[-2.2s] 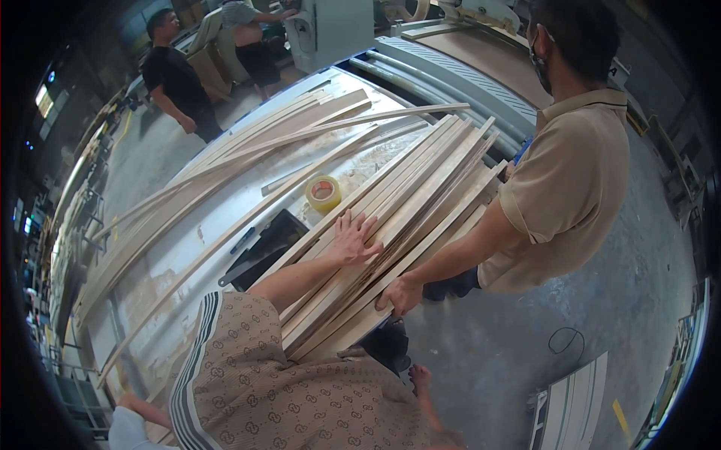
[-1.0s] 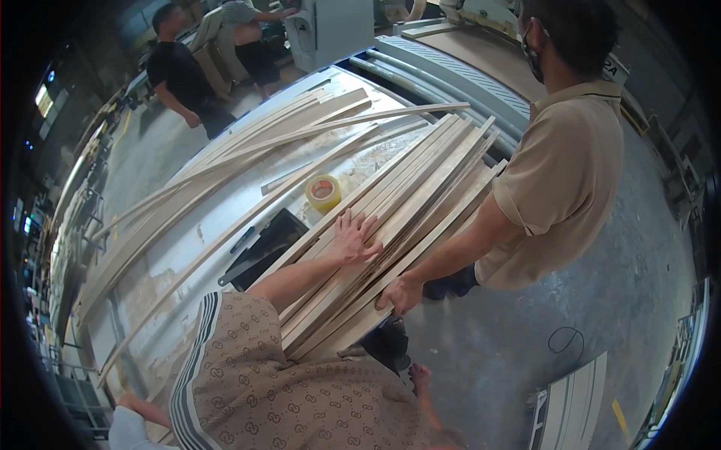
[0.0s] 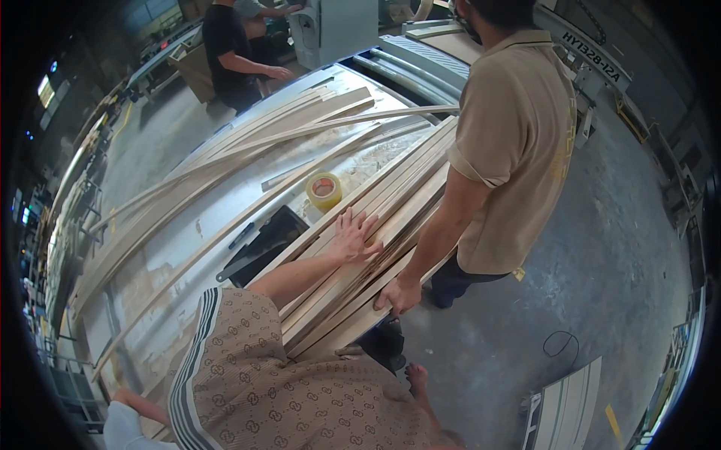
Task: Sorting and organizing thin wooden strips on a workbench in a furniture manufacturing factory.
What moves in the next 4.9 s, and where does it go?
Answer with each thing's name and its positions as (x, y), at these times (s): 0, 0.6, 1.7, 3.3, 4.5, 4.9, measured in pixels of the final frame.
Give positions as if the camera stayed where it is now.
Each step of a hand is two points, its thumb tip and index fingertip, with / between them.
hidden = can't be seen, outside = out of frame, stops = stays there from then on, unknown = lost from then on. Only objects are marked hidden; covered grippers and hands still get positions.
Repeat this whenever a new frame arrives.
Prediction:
roll of yellowish clear tape: (324, 191) (324, 191) (324, 191) (331, 193) (349, 210) (348, 212)
left hand: (380, 245)/(375, 215) (380, 244)/(374, 215) (382, 241)/(372, 216) (353, 214)/(350, 217) (340, 210)/(328, 201) (340, 213)/(333, 208)
right hand: (409, 363)/(406, 367) (408, 364)/(405, 367) (367, 295)/(358, 288) (338, 210)/(343, 197) (358, 241)/(365, 220) (355, 240)/(364, 210)

